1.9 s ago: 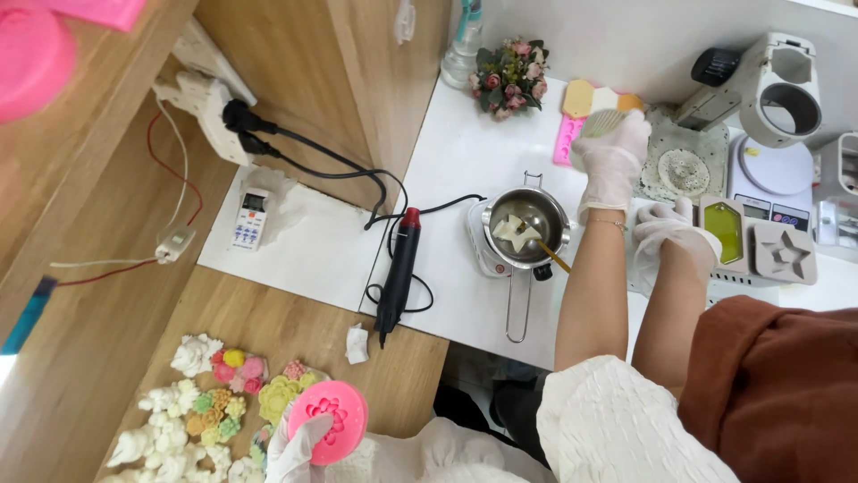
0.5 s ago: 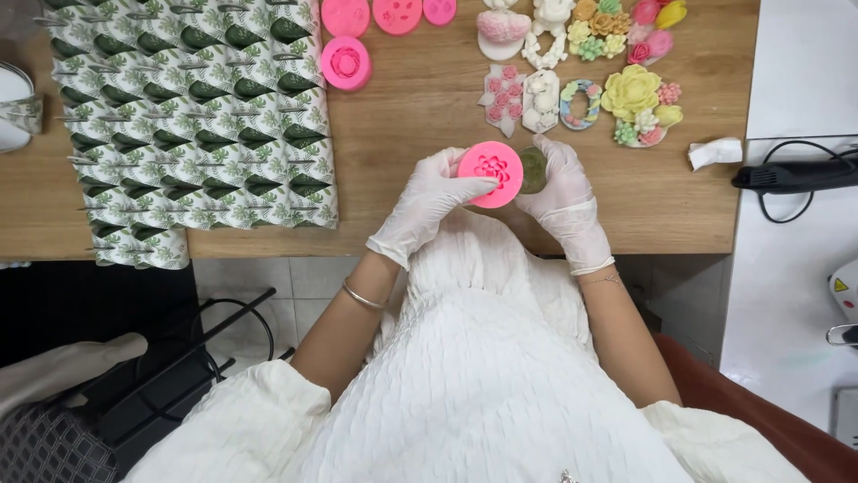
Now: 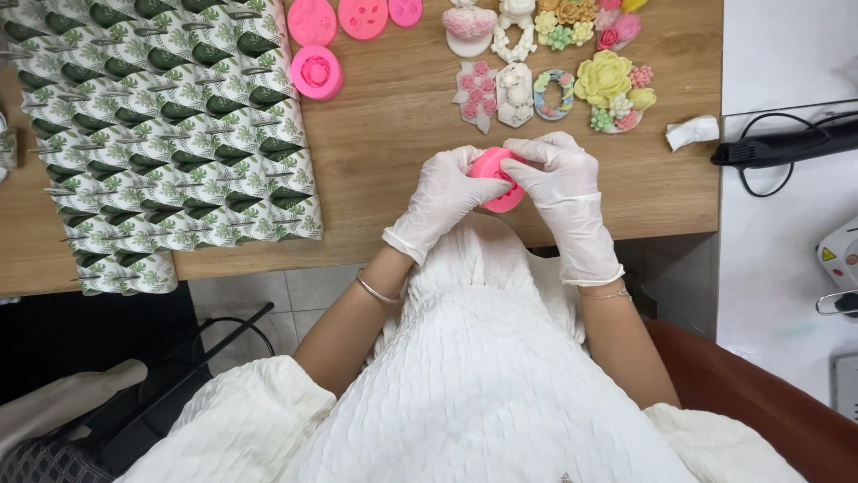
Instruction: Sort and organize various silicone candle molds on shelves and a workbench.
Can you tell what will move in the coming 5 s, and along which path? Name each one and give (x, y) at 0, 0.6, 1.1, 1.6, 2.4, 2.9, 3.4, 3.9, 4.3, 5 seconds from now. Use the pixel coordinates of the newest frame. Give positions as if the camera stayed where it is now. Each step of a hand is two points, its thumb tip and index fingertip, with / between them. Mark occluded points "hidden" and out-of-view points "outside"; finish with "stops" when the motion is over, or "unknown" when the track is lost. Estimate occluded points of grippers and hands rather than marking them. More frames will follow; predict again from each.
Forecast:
round pink silicone flower mold: (497, 180) (499, 180) (502, 179) (495, 179) (498, 171) (518, 157) (503, 168) (510, 159) (511, 151) (516, 145)
left hand: (504, 183)/(497, 169) (504, 185)/(499, 170) (507, 182)/(502, 165) (505, 182)/(497, 160) (507, 175)/(501, 155) (485, 128)/(515, 124) (479, 130)/(503, 138) (485, 116)/(504, 137) (498, 109)/(504, 119) (503, 105)/(508, 110)
right hand: (509, 165)/(515, 139) (511, 162)/(512, 142) (529, 140)/(521, 145) (517, 158)/(515, 151) (522, 150)/(514, 142) (556, 141)/(529, 135) (524, 148)/(525, 135) (532, 161)/(533, 146) (540, 157)/(514, 152) (526, 162)/(512, 151)

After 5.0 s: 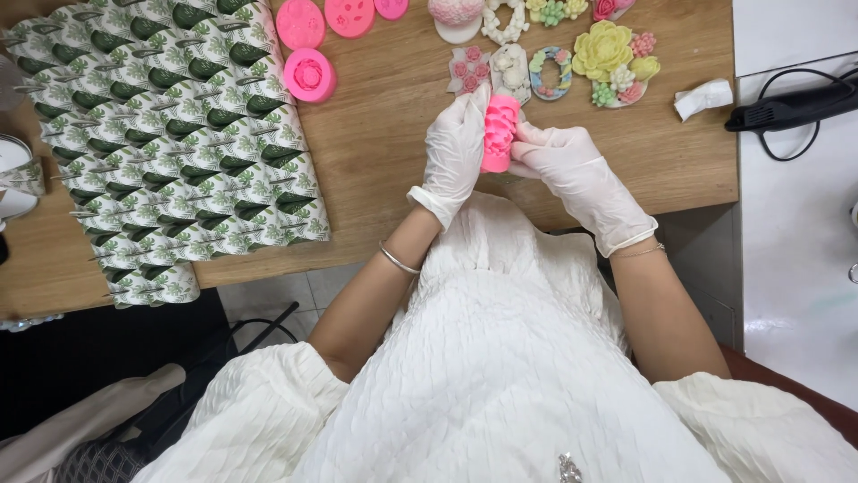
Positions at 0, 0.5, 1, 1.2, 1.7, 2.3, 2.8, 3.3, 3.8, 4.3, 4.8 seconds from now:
round pink silicone flower mold: (500, 133) (505, 118) (494, 116) (492, 122) (469, 128) (478, 137) (479, 135) (485, 132) (482, 136) (488, 143) (489, 151)
left hand: (483, 94)/(491, 99) (490, 84)/(493, 98) (476, 100)/(485, 99) (479, 110)/(496, 104) (460, 121)/(472, 111) (473, 129)/(491, 119) (474, 132)/(475, 119) (490, 132)/(470, 114) (491, 135)/(470, 118) (496, 141)/(474, 126) (497, 147)/(478, 133)
right hand: (509, 148)/(497, 138) (499, 148)/(489, 126) (550, 114)/(540, 88) (526, 140)/(539, 107) (517, 145)/(525, 145) (493, 137)/(503, 125) (528, 139)/(526, 134) (518, 138)/(511, 143) (517, 133)/(509, 143) (518, 142)/(514, 149) (521, 139)/(517, 148)

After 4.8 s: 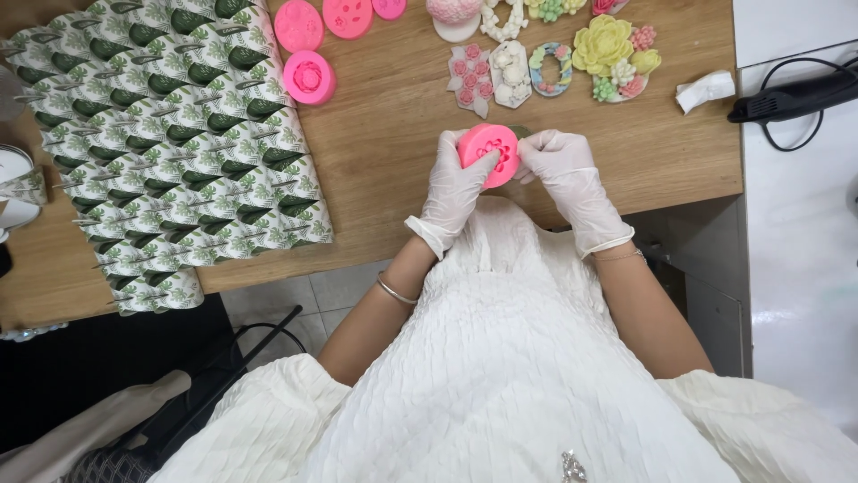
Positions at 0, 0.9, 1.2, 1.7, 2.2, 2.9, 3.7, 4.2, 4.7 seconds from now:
round pink silicone flower mold: (488, 156) (487, 158) (482, 156) (498, 178) (500, 177) (485, 156) (486, 139) (491, 131) (496, 124)
left hand: (496, 152)/(477, 138) (493, 155)/(478, 141) (483, 152)/(471, 142) (506, 172)/(494, 157) (510, 173)/(494, 158) (493, 151)/(479, 136) (490, 137)/(473, 125) (494, 129)/(474, 119) (498, 125)/(479, 118)
right hand: (520, 142)/(517, 151) (527, 144)/(530, 152) (518, 156)/(526, 155) (510, 149)/(516, 146) (519, 144)/(517, 156) (513, 159)/(508, 154) (502, 163)/(506, 134) (512, 151)/(510, 124) (503, 153)/(511, 115)

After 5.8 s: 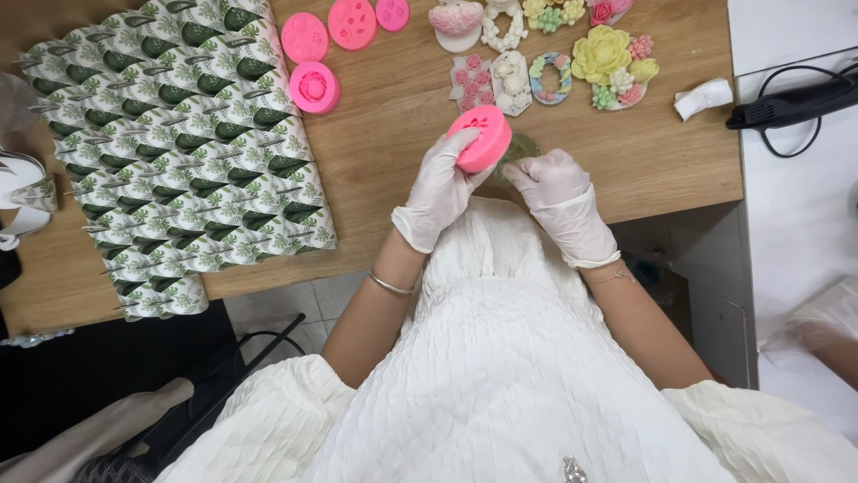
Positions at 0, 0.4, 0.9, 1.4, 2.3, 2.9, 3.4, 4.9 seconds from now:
round pink silicone flower mold: (480, 138) (484, 141) (504, 150) (496, 167) (494, 173) (496, 176) (495, 187) (481, 171)
left hand: (468, 130)/(474, 123) (459, 112)/(510, 127) (482, 130)/(510, 121) (482, 136)/(509, 147) (472, 137)/(506, 152) (478, 138)/(508, 163) (475, 137)/(512, 180) (455, 129)/(497, 159)
right hand: (517, 170)/(516, 163) (523, 148)/(530, 114) (515, 152)/(523, 112) (518, 152)/(520, 147) (511, 162)/(513, 147) (517, 158)/(517, 139) (507, 173)/(504, 147) (509, 184)/(505, 179)

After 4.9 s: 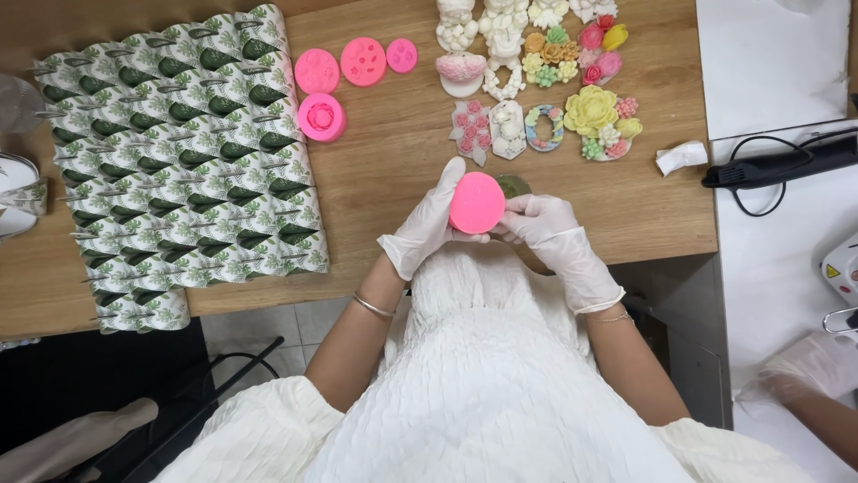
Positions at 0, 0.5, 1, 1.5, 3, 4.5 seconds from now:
round pink silicone flower mold: (476, 203) (457, 173) (443, 185) (468, 185) (493, 220) (374, 141)
left hand: (453, 162)/(491, 192) (490, 201)/(440, 117) (481, 219)/(431, 133) (499, 222)/(448, 125) (492, 213)/(488, 199) (364, 141)/(369, 143)
right hand: (501, 216)/(498, 210) (522, 200)/(529, 197) (512, 180)/(498, 164) (510, 182)/(501, 164) (516, 195)/(514, 198) (545, 200)/(538, 190)

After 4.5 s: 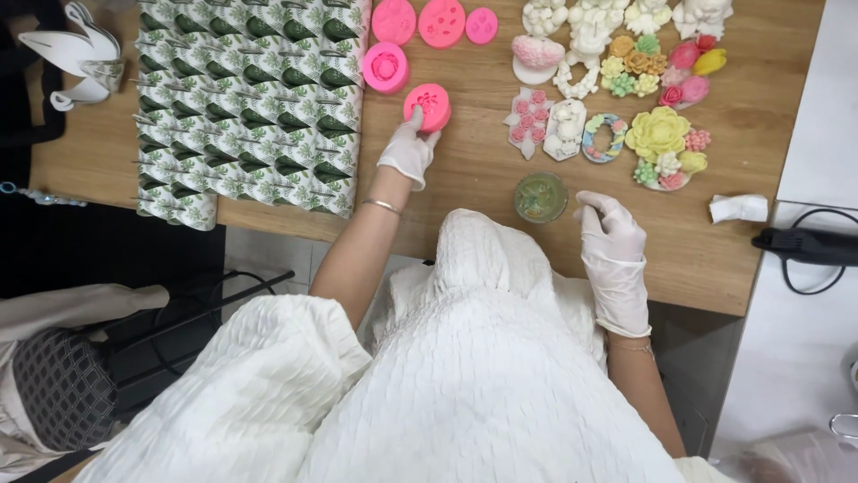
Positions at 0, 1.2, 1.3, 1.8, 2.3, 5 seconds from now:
round pink silicone flower mold: (426, 107) (438, 76) stops
small glass cup with green wax scraps: (540, 199) (540, 199) (540, 199) (581, 219) outside hidden
left hand: (417, 106)/(420, 109) (432, 98)/(422, 94) (434, 116)/(423, 105) (460, 170)/(471, 161) (554, 177)/(562, 179) outside
right hand: (587, 209)/(582, 196) (533, 240)/(596, 173) (532, 239)/(597, 171) (548, 231)/(595, 182) outside unknown

